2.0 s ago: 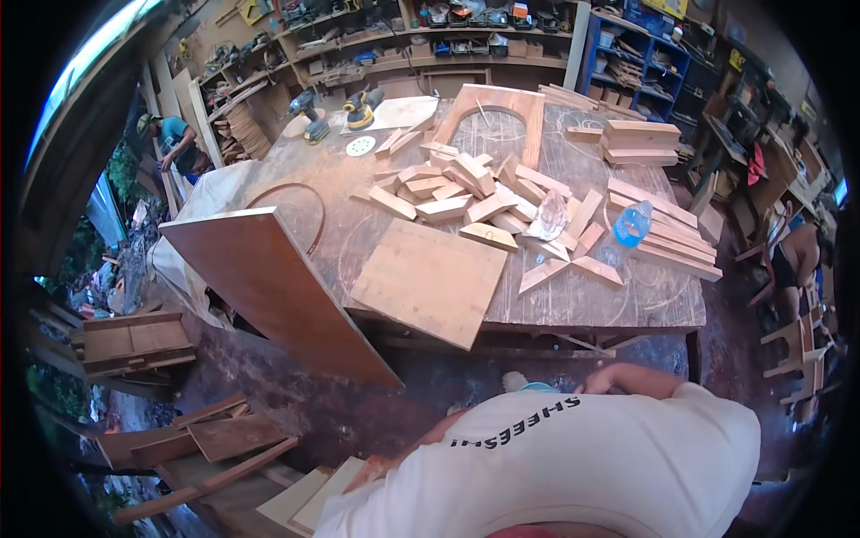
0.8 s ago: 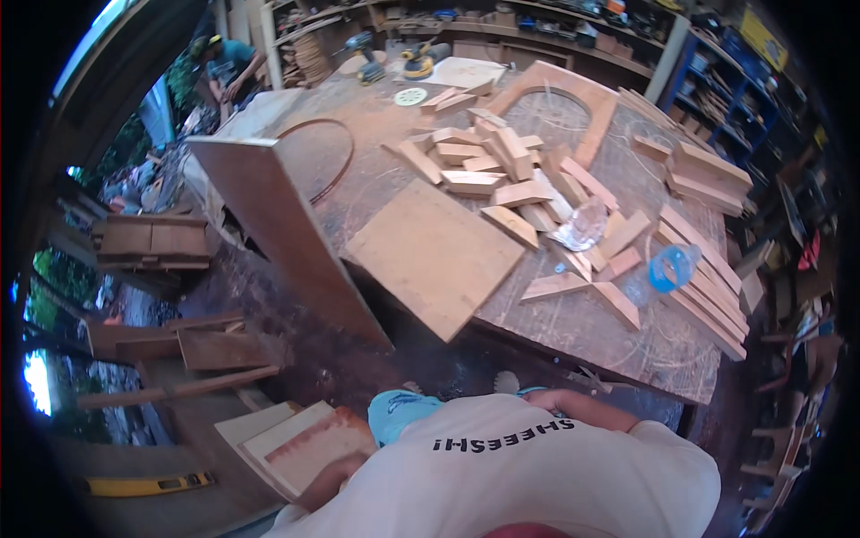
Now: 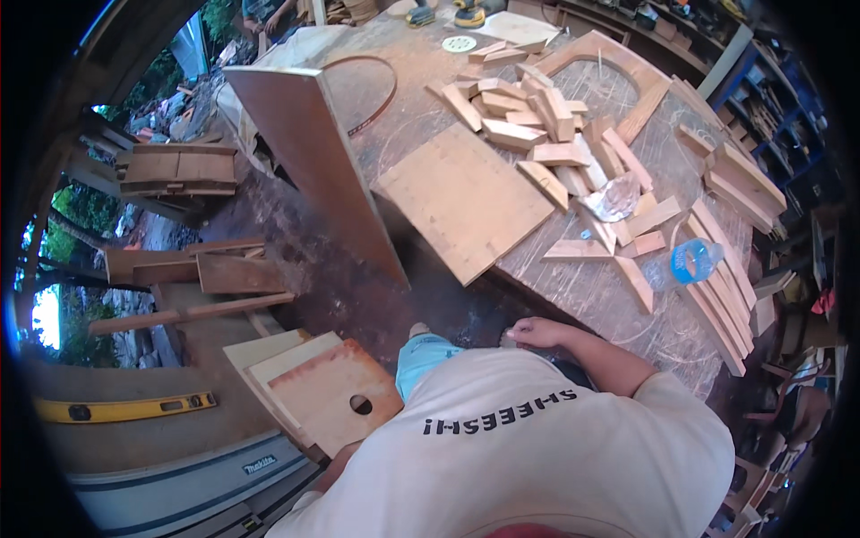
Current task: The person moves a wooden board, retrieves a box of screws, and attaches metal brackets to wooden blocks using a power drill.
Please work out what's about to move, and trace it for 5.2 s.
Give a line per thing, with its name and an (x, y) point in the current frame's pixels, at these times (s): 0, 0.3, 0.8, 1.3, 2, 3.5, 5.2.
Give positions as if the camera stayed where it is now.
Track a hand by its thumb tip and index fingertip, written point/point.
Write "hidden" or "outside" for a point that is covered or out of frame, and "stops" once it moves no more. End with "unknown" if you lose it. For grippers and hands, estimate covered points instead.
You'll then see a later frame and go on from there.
left hand: (386, 437)/(388, 443) (371, 387)/(368, 393) (338, 363)/(342, 371) (268, 323)/(272, 329) (232, 270)/(235, 273) (200, 84)/(202, 83) (317, 10)/(321, 10)
right hand: (507, 330)/(516, 338) (502, 319)/(501, 322) (377, 314)/(394, 324) (261, 255)/(275, 260) (194, 173)/(201, 173) (228, 69)/(229, 72) (284, 10)/(288, 9)

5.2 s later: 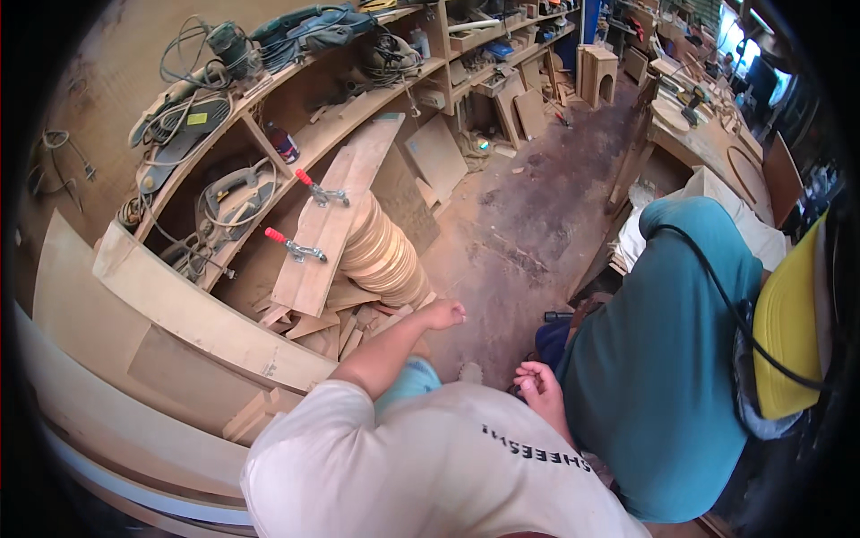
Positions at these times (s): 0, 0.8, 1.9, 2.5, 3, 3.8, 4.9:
small taped container of hardware: hidden hidden (369, 123) (536, 56) (617, 49) (611, 36) (623, 34)
left hand: (462, 317)/(462, 310) (348, 87)/(350, 70) (356, 130)/(343, 127) (536, 51)/(529, 47) (618, 45)/(623, 42) (613, 36)/(616, 39) (624, 35)/(626, 37)
right hand: (522, 381)/(523, 366) (543, 245)/(549, 242) (554, 123)/(557, 124) (574, 77)/(572, 79) (618, 51)/(616, 58) (638, 62)/(640, 70) (632, 65)/(632, 67)

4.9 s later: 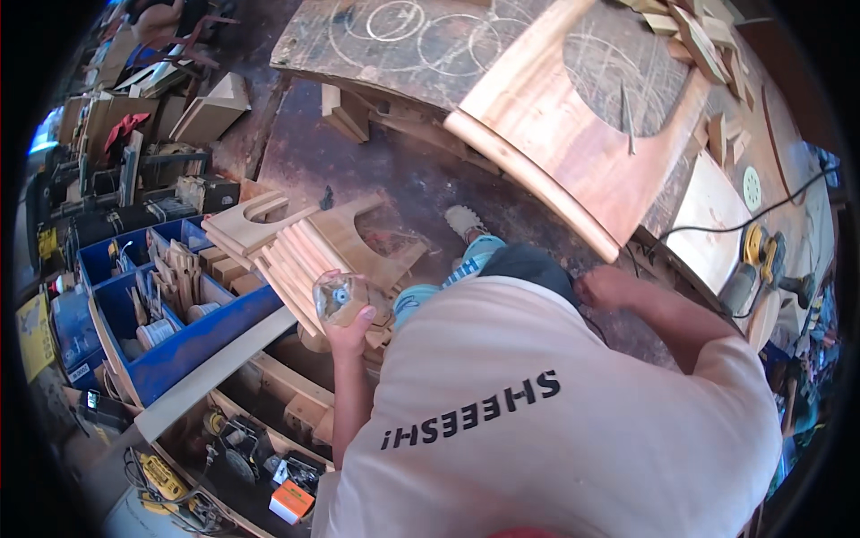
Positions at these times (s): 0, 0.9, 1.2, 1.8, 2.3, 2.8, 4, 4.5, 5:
small taped container of hardware: (349, 301) (281, 185) (249, 139) (200, 102) (152, 136) (174, 78) outside hidden hidden
left hand: (371, 305)/(334, 269) (300, 196)/(289, 157) (268, 150)/(258, 121) (214, 110)/(213, 89) (165, 145)/(166, 131) (179, 80)/(182, 68) outside unknown
right hand: (585, 298)/(584, 293) (525, 271)/(535, 274) (485, 209)/(493, 212) (210, 97)/(216, 99) (124, 160)/(132, 165) (181, 47)/(189, 54) outside unknown

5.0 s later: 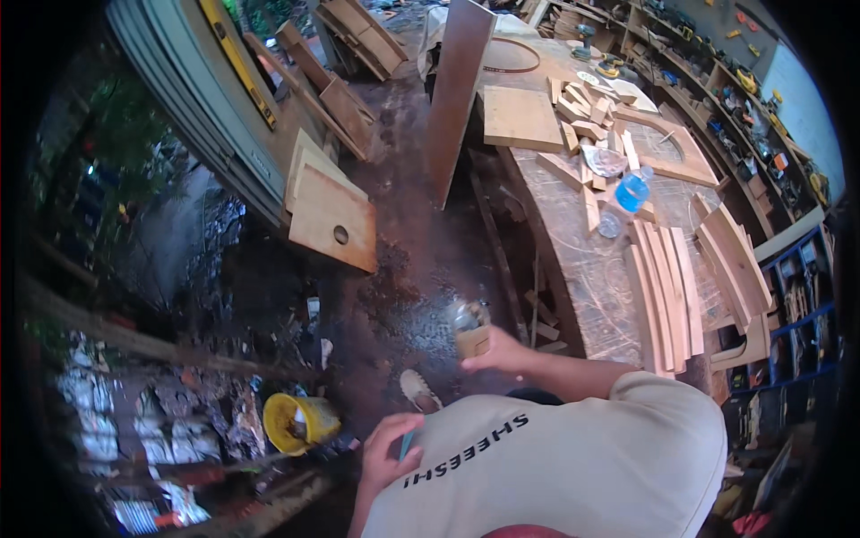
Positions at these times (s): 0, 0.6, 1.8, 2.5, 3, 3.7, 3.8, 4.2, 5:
large brown wooden board: (457, 97) (457, 97) (462, 58) (428, 48) (359, 26) (323, 59) (318, 61) (301, 75) (335, 70)
small taped container of hardware: (472, 331) (547, 166) (532, 116) stops
left hand: (426, 442)/(416, 419) (365, 233)/(375, 216) (407, 55)/(408, 56) (408, 23)/(416, 29) (311, 31)/(315, 37) (282, 70)/(276, 84) (285, 73)/(279, 88) (280, 83)/(276, 96) (335, 84)/(334, 89)
right hand: (466, 362)/(464, 341) (526, 172)/(542, 171) (506, 52)/(516, 61) (440, 43)/(468, 65) outside (344, 4)/(340, 12) (336, 8)/(333, 17) (306, 27)/(306, 35) (400, 53)/(403, 58)

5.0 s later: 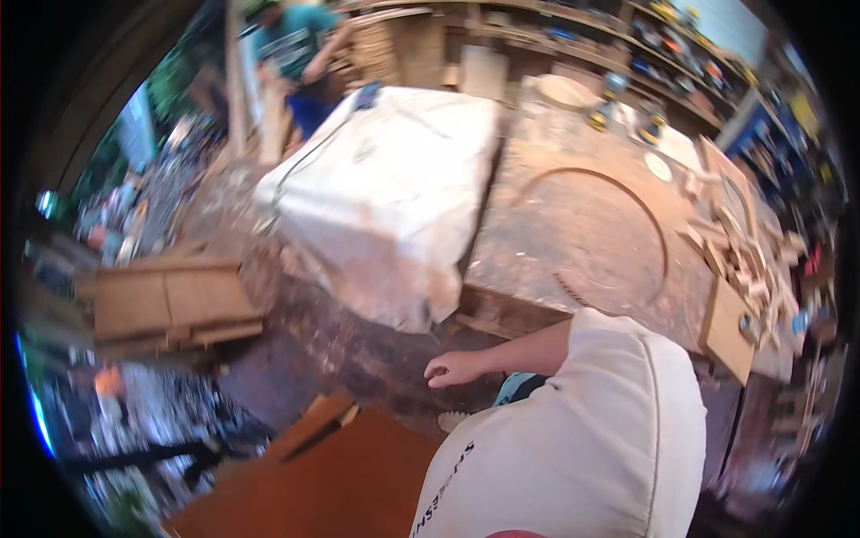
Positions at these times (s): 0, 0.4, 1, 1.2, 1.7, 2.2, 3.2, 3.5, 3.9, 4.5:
small taped container of hardware: (750, 328) (750, 328) (750, 328) (750, 328) (750, 328) (750, 328) (750, 328) (751, 324) (747, 330) (689, 297)
cordless power drill: (606, 102) (606, 102) (594, 99) (580, 93) (689, 209) (722, 378) (739, 401) (749, 407) (758, 379) (754, 359)
left hand: (395, 507)/(398, 506) (478, 213)/(471, 216) (596, 83)/(580, 83) (585, 82)/(575, 87) (693, 188)/(689, 182) (744, 373)/(746, 349) (728, 315)/(730, 306) (734, 331)/(744, 306) (735, 340)/(734, 316) (685, 295)/(672, 280)
right hand: (430, 381)/(427, 373) (639, 264)/(645, 252) (653, 311)/(668, 303) (652, 307)/(667, 301) (681, 304)/(701, 287) (727, 390)/(731, 368) (750, 398)/(754, 383) (754, 405)/(759, 392) (763, 380)/(767, 369) (759, 363)/(761, 352)

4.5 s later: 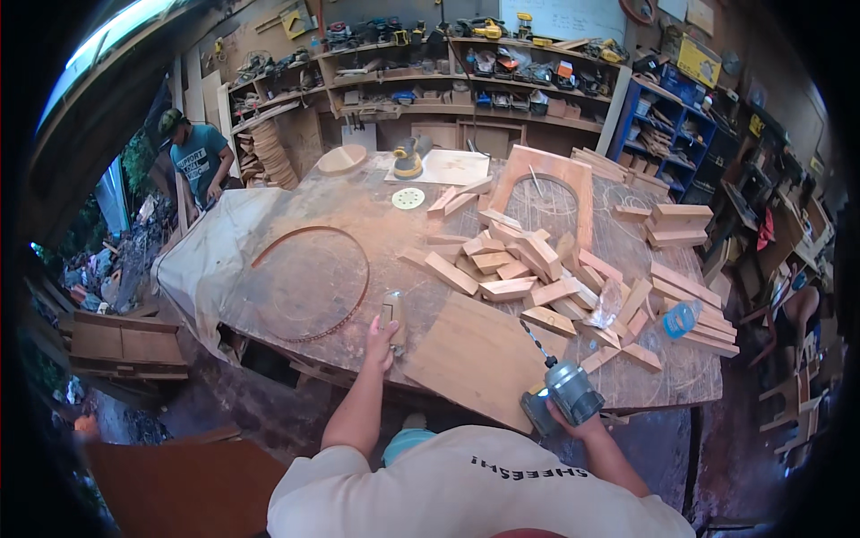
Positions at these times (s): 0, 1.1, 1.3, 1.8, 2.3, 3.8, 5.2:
small taped container of hardware: (392, 323) (411, 293) (401, 298) (381, 292) (388, 285) stops
cordless power drill: (564, 397) (484, 402) (490, 399) (534, 402) (567, 398) (562, 422) (611, 453)
angle-cut wooden block: (599, 358) (599, 358) (599, 358) (599, 358) (599, 358) (599, 358) (375, 314)
left hand: (399, 322)/(393, 309) (418, 293)/(419, 295) (408, 292)/(406, 293) (382, 294)/(375, 278) (404, 337)/(408, 324) (386, 293)/(390, 283) (366, 322)/(365, 304)
right hand: (546, 403)/(552, 386) (468, 403)/(472, 378) (473, 400)/(471, 377) (512, 406)/(518, 382) (547, 397)/(556, 388) (541, 419)/(556, 407) (597, 450)/(608, 434)

